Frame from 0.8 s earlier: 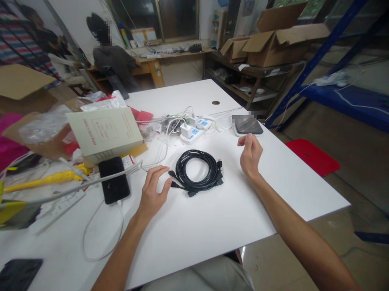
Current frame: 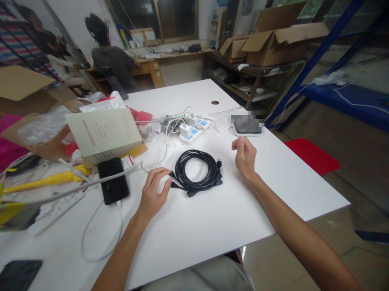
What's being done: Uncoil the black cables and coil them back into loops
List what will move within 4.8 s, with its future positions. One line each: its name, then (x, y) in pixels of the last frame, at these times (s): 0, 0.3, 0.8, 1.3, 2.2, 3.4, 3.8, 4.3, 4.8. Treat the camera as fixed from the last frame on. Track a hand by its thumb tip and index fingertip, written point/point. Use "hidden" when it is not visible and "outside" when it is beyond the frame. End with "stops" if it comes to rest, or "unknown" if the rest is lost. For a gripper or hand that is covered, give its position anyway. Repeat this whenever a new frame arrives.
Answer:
bundle of coiled black cables: (197, 171) (197, 171) (196, 171) (204, 161) (216, 144) stops
black cable: hidden hidden hidden hidden hidden (206, 110) (179, 171) (172, 176) (192, 152)
left hand: (169, 180)/(172, 173) (169, 180)/(172, 173) (170, 180)/(173, 173) (170, 180)/(174, 173) (167, 179)/(170, 173) (169, 179)/(170, 172) (162, 177)/(174, 174) (152, 174)/(167, 175) (153, 177)/(166, 177)
right hand: (241, 138)/(233, 148) (240, 139)/(232, 149) (203, 177)/(209, 168) (201, 186)/(207, 174) (199, 147)/(212, 141) (212, 102)/(212, 108) (174, 166)/(180, 168) (175, 161)/(186, 168) (295, 33)/(266, 62)

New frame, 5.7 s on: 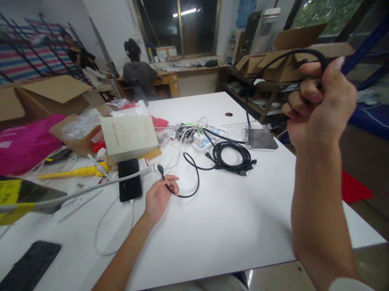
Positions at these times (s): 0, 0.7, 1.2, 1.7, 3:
black cable: (213, 155) (192, 172) (186, 183) (183, 184) (195, 212)
left hand: (167, 179)/(177, 181) (169, 173)/(181, 174) (169, 174)/(177, 174) (160, 172)/(165, 189) (189, 189)/(182, 174)
right hand: (330, 52)/(305, 72) (210, 147)/(211, 155) (188, 219)/(192, 215) (199, 205)/(195, 206) (193, 188)/(188, 186)

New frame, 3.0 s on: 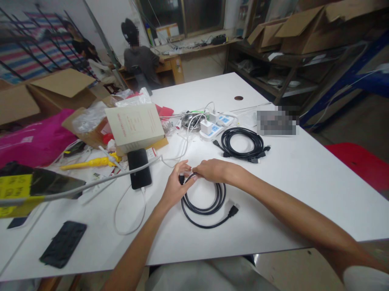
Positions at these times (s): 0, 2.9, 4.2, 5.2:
black cable: (204, 200) (203, 191) stops
black cable: hidden hidden (222, 139) (234, 143)
left hand: (197, 177)/(189, 162) (201, 186)/(200, 172) (202, 187)/(207, 180) (170, 160)/(178, 164)

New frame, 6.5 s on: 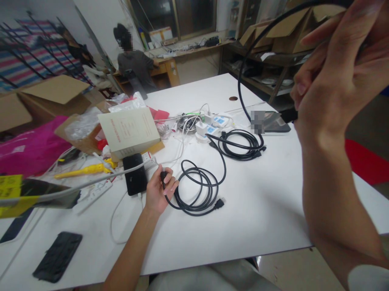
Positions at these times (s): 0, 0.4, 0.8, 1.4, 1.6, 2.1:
black cable: (220, 145) (217, 145) (214, 145) (215, 152) (207, 164) (194, 172)
left hand: (163, 165)/(169, 171) (165, 166)/(169, 173) (168, 167)/(170, 174) (175, 166)/(186, 173) (174, 166)/(184, 170) (174, 167)/(181, 168)
right hand: outside/(299, 45) (347, 11)/(283, 56) (330, 21)/(269, 67) (240, 77)/(230, 104) (201, 127)/(207, 142) (180, 198)/(191, 199)

